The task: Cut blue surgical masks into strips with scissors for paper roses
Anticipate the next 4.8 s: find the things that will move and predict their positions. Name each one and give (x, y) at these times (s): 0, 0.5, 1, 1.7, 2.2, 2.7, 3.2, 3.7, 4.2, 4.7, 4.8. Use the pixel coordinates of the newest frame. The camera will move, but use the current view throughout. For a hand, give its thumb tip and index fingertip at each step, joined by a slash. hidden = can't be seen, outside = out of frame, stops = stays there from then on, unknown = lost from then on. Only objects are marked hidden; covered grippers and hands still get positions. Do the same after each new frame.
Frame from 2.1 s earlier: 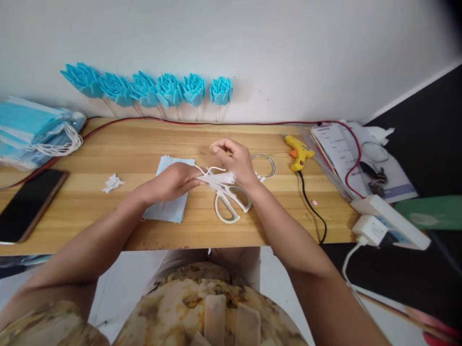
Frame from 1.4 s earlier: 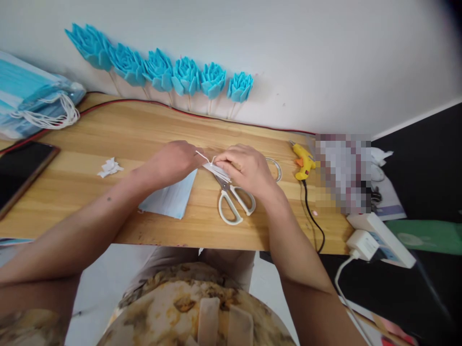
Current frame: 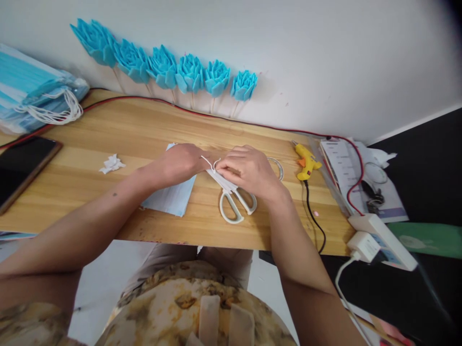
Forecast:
bundle of white mask strips: (214, 174) (211, 166) (215, 173) (214, 173) (213, 170) (214, 172) (214, 176) (215, 174) (217, 159) (217, 151) (222, 155)
white elastic cord: (211, 164) (210, 155) (212, 164) (212, 162) (213, 160) (212, 162) (211, 164) (213, 165) (212, 151) (210, 149) (214, 154)
left hand: (210, 161)/(202, 171) (209, 154)/(200, 165) (212, 159)/(205, 169) (208, 159)/(200, 169) (207, 158)/(204, 166) (208, 160)/(204, 169) (209, 163)/(205, 171) (211, 161)/(205, 170) (213, 157)/(206, 164) (225, 161)/(213, 170) (228, 166)/(217, 176)
right hand: (218, 168)/(219, 176) (225, 156)/(224, 160) (219, 165)/(217, 170) (216, 168)/(217, 171) (224, 157)/(220, 160) (216, 166)/(215, 171) (215, 170)/(217, 175) (222, 164)/(221, 169) (228, 153)/(219, 139) (218, 157)/(211, 151) (217, 151)/(210, 149)

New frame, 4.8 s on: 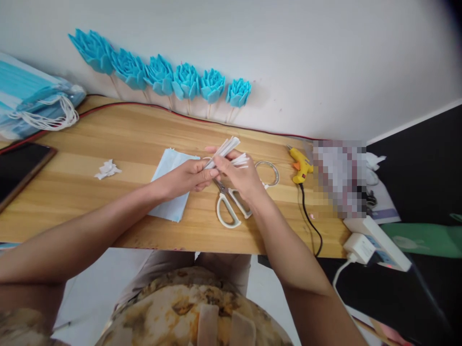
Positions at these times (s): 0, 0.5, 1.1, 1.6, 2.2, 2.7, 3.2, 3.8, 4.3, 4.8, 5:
bundle of white mask strips: (218, 160) (218, 162) (219, 162) (211, 153) (210, 153) (209, 150) (212, 155) (211, 154) (212, 155) (206, 148) (206, 146)
white elastic cord: (210, 159) (215, 162) (215, 166) (209, 156) (210, 156) (211, 152) (212, 158) (213, 153) (213, 153) (216, 152) (219, 150)
left hand: (224, 170)/(213, 180) (221, 167)/(217, 179) (220, 171)/(215, 184) (215, 162)/(210, 172) (206, 161)/(203, 168) (215, 159)/(211, 168) (214, 168)/(204, 174) (217, 164)/(206, 173) (216, 168)/(209, 173) (215, 158)/(201, 166) (215, 156)/(202, 167)
right hand: (213, 155)/(206, 153) (216, 148)/(217, 164) (220, 146)/(216, 153) (229, 144)/(229, 143) (214, 162)/(216, 166) (222, 152)/(217, 157) (215, 159)/(212, 163) (219, 160)/(217, 165) (215, 156)/(217, 162) (218, 151)/(223, 158) (220, 147)/(225, 156)

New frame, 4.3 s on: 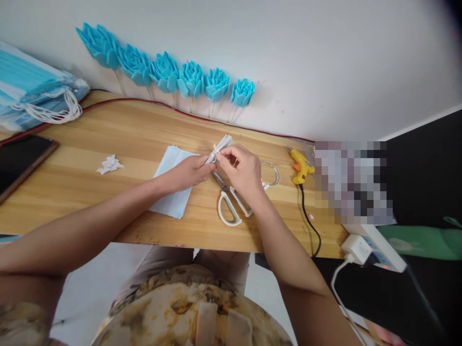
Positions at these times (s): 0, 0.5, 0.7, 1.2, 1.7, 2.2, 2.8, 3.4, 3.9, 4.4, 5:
bundle of white mask strips: (216, 153) (211, 145) (211, 143) (210, 143) (212, 144) (222, 161) (225, 166) (228, 172) (232, 167) (228, 156) (231, 162)
white elastic cord: (217, 151) (219, 150) (223, 148) (223, 147) (222, 149) (222, 165) (223, 168) hidden hidden (227, 161) (226, 163)
left hand: (219, 166)/(212, 171) (219, 156)/(205, 164) (219, 154)/(205, 164) (218, 150)/(209, 164) (214, 142)/(212, 161) (223, 160)/(214, 180) (224, 162)/(216, 182) (230, 172)/(213, 191) (232, 182)/(209, 194) (224, 167)/(210, 182) (230, 177)/(212, 191)
right hand: (218, 154)/(220, 160) (222, 149)/(226, 156) (224, 145)/(229, 154) (227, 145)/(230, 154) (223, 146)/(227, 156) (214, 156)/(216, 161) (229, 148)/(230, 153) (231, 142)/(237, 158) (240, 137)/(241, 156) (236, 143)/(233, 144) (231, 149)/(237, 151)

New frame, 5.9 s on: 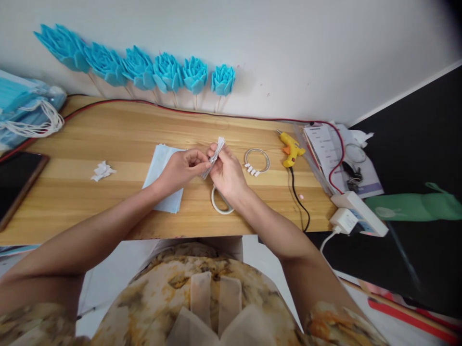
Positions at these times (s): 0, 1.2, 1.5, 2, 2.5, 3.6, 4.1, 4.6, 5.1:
bundle of white mask strips: (214, 157) (213, 156) (215, 155) (187, 168) (186, 172) (192, 172) (195, 170) (194, 168) (197, 166)
white elastic cord: (212, 160) (209, 160) (202, 160) hidden hidden (199, 163) (205, 159) (206, 169) (204, 169)
left hand: (210, 164)/(205, 168) (207, 163)/(204, 168) (205, 159)/(195, 167) (191, 153)/(190, 160) (193, 157)/(190, 159) (199, 156)/(194, 163) (194, 156)/(197, 158) (193, 155)/(194, 158) (202, 169)/(200, 148)
right hand: (215, 142)/(218, 145) (214, 139)/(216, 146) (218, 136)/(221, 142) (185, 163)/(187, 169) (186, 171)/(185, 178) (202, 160)/(202, 163) (213, 159)/(214, 164) (210, 168)/(215, 168) (207, 170)/(211, 167)

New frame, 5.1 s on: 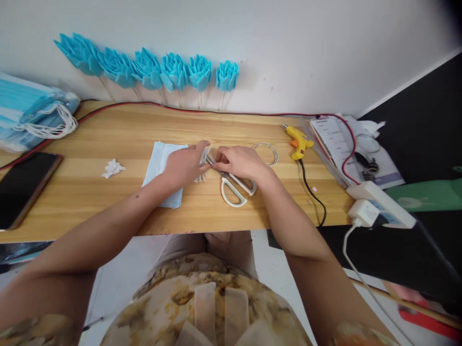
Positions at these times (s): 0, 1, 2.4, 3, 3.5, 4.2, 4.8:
bundle of white mask strips: (204, 162) (194, 138) (212, 142) (213, 150) (211, 146) stops
white elastic cord: (211, 164) (199, 157) (213, 128) hidden hidden hidden hidden
flat stack of light blue mask sheets: (165, 174) (158, 165) stops
left hand: (208, 164)/(206, 144) (196, 147)/(203, 137) (215, 154)/(207, 118) (214, 161)/(220, 139) (218, 157)/(222, 148) (215, 159)/(217, 155) (218, 158)/(224, 145)
right hand: (214, 165)/(218, 163) (213, 152)/(210, 143) (201, 148)/(202, 141) (202, 158)/(205, 155) (201, 154)/(202, 151) (204, 153)/(207, 154) (203, 145)/(206, 151)

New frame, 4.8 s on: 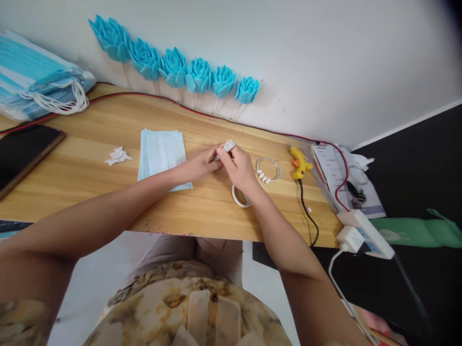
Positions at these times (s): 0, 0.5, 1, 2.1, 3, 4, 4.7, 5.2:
bundle of white mask strips: (224, 150) (226, 152) (228, 150) (231, 152) (221, 139) (218, 137) (222, 172) (219, 138)
white elastic cord: hidden hidden hidden hidden (229, 149) (226, 146) (226, 165) (221, 145)
left hand: (227, 164)/(234, 153) (225, 163)/(228, 164) (231, 164)/(219, 172) (230, 163)/(222, 171) (225, 148)/(222, 160) (223, 145)/(220, 156) (215, 175)/(206, 182) (218, 145)/(212, 155)
right hand: (217, 149)/(217, 155) (219, 150)/(220, 155) (221, 145)/(226, 156) (227, 140)/(232, 154) (228, 144)/(229, 155) (227, 148)/(224, 142) (227, 159)/(232, 165) (225, 149)/(227, 156)

